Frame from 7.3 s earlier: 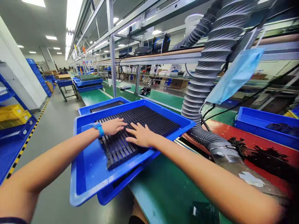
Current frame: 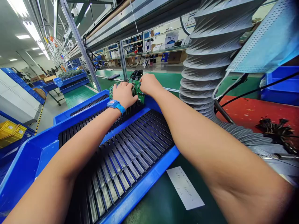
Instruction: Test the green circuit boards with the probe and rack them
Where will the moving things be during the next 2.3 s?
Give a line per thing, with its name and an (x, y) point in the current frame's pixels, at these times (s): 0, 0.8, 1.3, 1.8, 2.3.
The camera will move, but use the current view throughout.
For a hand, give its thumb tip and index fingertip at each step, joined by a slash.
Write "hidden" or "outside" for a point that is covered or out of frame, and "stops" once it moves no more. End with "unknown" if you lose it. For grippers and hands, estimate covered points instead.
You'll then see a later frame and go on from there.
stack of green circuit boards: (132, 91) (131, 94) (130, 101) stops
left hand: (136, 95)/(133, 87) (136, 98)/(133, 88) (134, 102)/(128, 89) (131, 102)/(129, 91) (127, 103)/(125, 86)
right hand: (141, 85)/(138, 85) (137, 76)/(135, 81) (129, 88)/(129, 89) (128, 89)/(130, 93) (125, 92)/(126, 92)

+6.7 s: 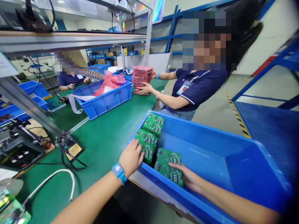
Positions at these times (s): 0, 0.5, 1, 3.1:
stack of green circuit boards: (169, 166) (179, 166) (192, 155) outside
left hand: (143, 153)/(142, 147) (141, 153)/(141, 146) (174, 158)/(148, 133) outside
right hand: (168, 164)/(166, 160) (179, 164)/(173, 162) (196, 154)/(181, 147) unknown

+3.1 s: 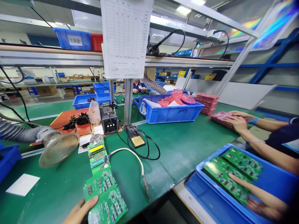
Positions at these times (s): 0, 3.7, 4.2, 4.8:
stack of green circuit boards: (105, 197) (91, 216) hidden hidden
stack of green circuit boards: hidden (102, 166) (118, 184) (122, 183)
left hand: (99, 193)/(101, 186) (78, 184)/(84, 173) (82, 189)/(85, 180) (83, 188)/(93, 178)

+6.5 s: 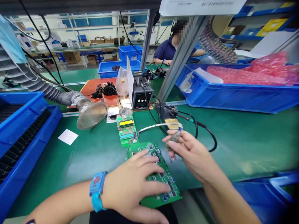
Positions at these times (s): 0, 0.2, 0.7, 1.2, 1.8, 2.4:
test probe with white cable: (173, 139) (167, 136) (165, 139) stops
left hand: outside/(169, 190) (165, 213)/(173, 197) (166, 191)/(170, 197) (161, 199)/(168, 193) (159, 209)/(166, 198) (155, 208)/(152, 187)
right hand: (168, 140)/(168, 134) (159, 137)/(163, 131) (157, 141)/(159, 138) (157, 141)/(157, 140) stops

